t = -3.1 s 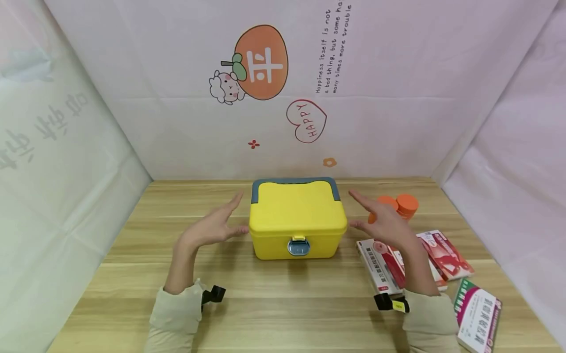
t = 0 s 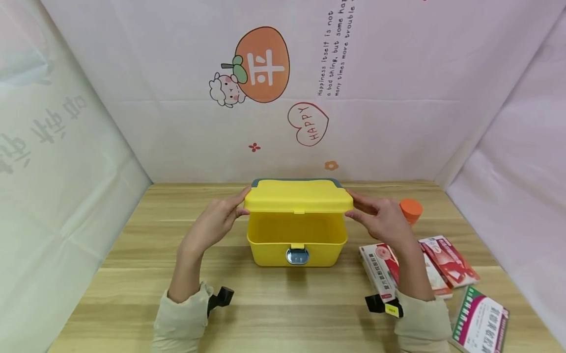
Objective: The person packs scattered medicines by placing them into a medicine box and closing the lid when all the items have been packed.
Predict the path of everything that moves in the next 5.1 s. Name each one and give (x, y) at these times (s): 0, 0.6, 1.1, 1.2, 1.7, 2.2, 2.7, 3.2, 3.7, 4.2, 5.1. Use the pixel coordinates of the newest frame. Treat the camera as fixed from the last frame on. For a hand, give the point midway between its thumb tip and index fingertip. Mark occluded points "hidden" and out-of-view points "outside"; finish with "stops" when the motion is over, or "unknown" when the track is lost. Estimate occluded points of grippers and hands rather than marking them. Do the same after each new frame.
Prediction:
yellow medicine box lid: (298, 196) (298, 194) (298, 192) (298, 192) (298, 191) (298, 189) (299, 188) (299, 187) (299, 184) (298, 183) (298, 179)
left hand: (255, 200) (254, 196) (255, 195) (255, 195) (255, 194) (254, 191) (255, 189) (256, 188) (256, 185) stops
right hand: (350, 202) (353, 198) (353, 197) (353, 197) (353, 196) (354, 192) (355, 191) (355, 188) (356, 186) (355, 184) (355, 179)

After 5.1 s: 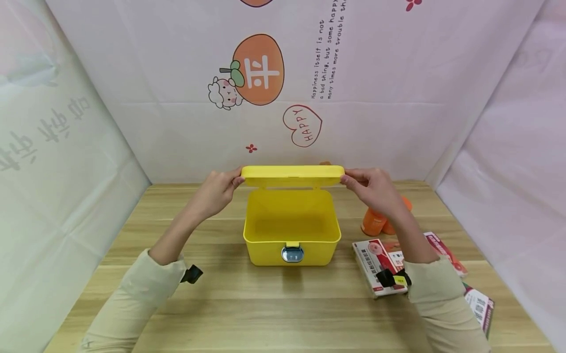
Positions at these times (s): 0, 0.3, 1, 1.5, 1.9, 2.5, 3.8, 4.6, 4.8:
yellow medicine box lid: (292, 176) (292, 175) (292, 172) (292, 172) (292, 170) (293, 168) (291, 164) stops
left hand: (252, 180) (253, 177) (252, 174) (252, 172) (252, 169) (254, 164) (253, 157) (253, 151) (253, 151)
right hand: (346, 176) (345, 173) (345, 170) (345, 169) (344, 164) (342, 160) (341, 150) (338, 144) (338, 143)

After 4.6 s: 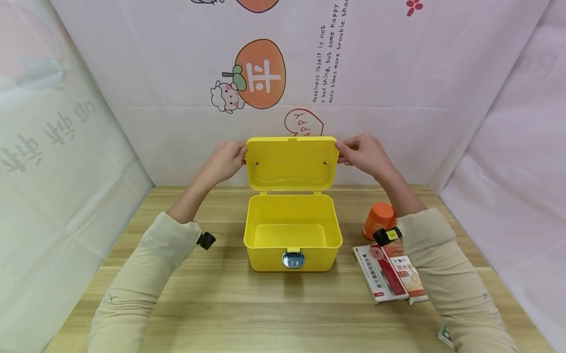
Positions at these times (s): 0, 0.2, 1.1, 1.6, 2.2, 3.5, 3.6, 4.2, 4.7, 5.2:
yellow medicine box lid: (292, 164) (292, 164) (291, 162) (290, 161) (290, 163) (289, 181) stops
left hand: (254, 154) (254, 154) (256, 151) (257, 149) (259, 154) (261, 179) (262, 179) (259, 178) (259, 189) (258, 203)
right hand: (339, 148) (338, 147) (337, 146) (335, 146) (331, 150) (325, 179) (324, 180) (325, 177) (331, 177) (352, 182)

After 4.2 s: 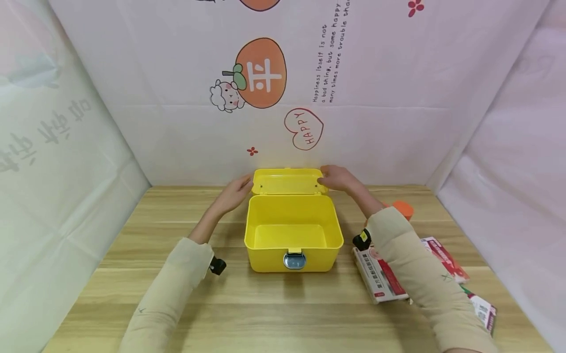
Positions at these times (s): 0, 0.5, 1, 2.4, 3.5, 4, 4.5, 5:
orange medicine bottle: (376, 220) (376, 220) (376, 220) (376, 220) (371, 213) (369, 211) stops
left hand: (259, 178) (260, 189) (259, 203) (263, 223) (263, 223) unknown
right hand: (325, 177) (332, 177) (353, 182) (379, 213) (378, 207) (377, 203) stops

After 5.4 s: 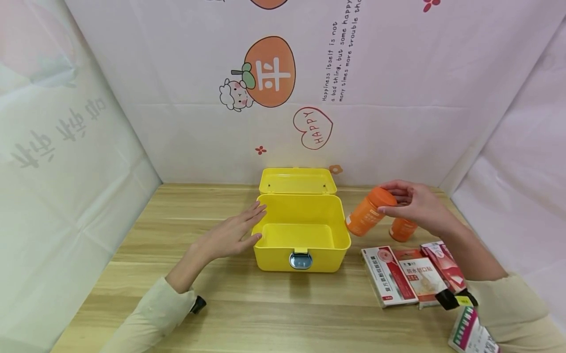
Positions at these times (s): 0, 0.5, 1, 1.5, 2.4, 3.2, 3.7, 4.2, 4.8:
orange medicine bottle: (371, 212) (364, 210) (351, 211) (339, 212) (317, 214) (299, 220) (288, 222) (281, 223) (276, 224)
right hand: (383, 200) (377, 199) (363, 200) (350, 202) (326, 205) (306, 212) (294, 215) (286, 216) (281, 218)

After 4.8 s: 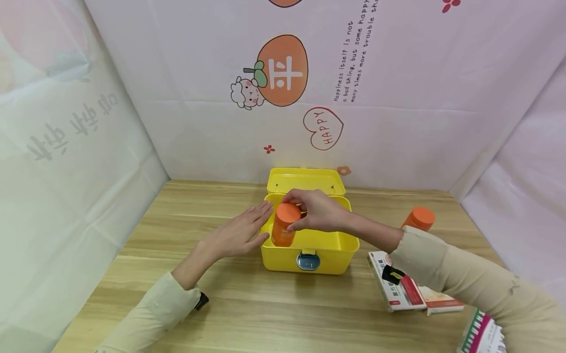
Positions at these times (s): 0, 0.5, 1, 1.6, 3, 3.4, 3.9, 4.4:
orange medicine bottle: (286, 225) (281, 225) (279, 226) (277, 230) (276, 236) stops
right hand: (290, 219) (284, 220) (281, 222) (278, 227) (279, 241) (285, 236) (298, 227) (318, 219)

